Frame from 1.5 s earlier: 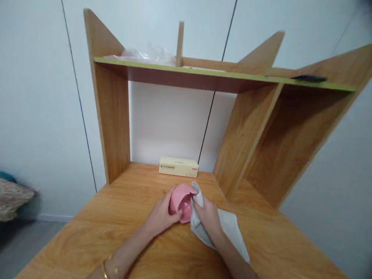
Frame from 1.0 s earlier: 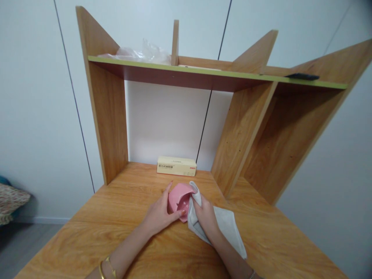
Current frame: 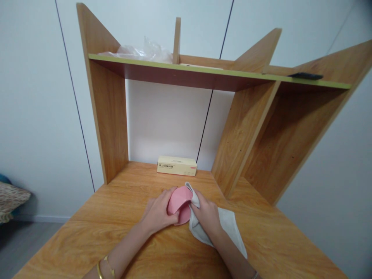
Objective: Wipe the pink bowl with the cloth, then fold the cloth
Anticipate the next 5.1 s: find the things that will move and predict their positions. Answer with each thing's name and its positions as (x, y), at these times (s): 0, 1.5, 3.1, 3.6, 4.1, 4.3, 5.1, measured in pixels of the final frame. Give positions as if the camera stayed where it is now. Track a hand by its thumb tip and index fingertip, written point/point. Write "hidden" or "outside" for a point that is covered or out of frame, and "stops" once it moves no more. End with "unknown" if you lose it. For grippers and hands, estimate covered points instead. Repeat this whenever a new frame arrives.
pink faceted bowl: (180, 205) (182, 205) (165, 188) (192, 181) (209, 194) stops
light grey cloth: (223, 223) (224, 223) (187, 236) stops
right hand: (192, 202)/(190, 190) (194, 202)/(192, 188) (174, 184)/(178, 180) (203, 181)/(200, 181) (221, 192)/(218, 195) (220, 194)/(218, 198) (202, 197)/(200, 202)

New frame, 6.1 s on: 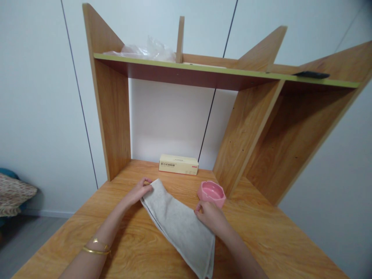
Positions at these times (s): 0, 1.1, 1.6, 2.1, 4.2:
light grey cloth: (181, 226) (181, 219) (179, 217) (183, 219) (160, 205)
left hand: (152, 188)/(152, 185) (142, 228)/(149, 217) (136, 218)/(145, 211) (148, 199)/(149, 202) (142, 182)/(147, 186)
right hand: (200, 211)/(197, 214) (211, 259)/(202, 247) (222, 251)/(211, 245) (219, 228)/(221, 230) unknown

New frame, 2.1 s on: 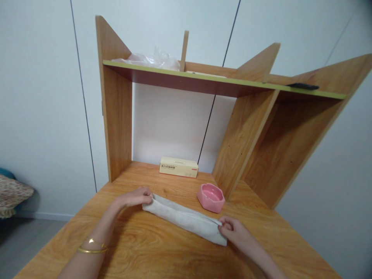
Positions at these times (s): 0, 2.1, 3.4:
light grey cloth: (185, 219) (162, 207) (201, 224)
left hand: (150, 201)/(151, 203) (144, 183)/(148, 187) (152, 191)/(155, 186)

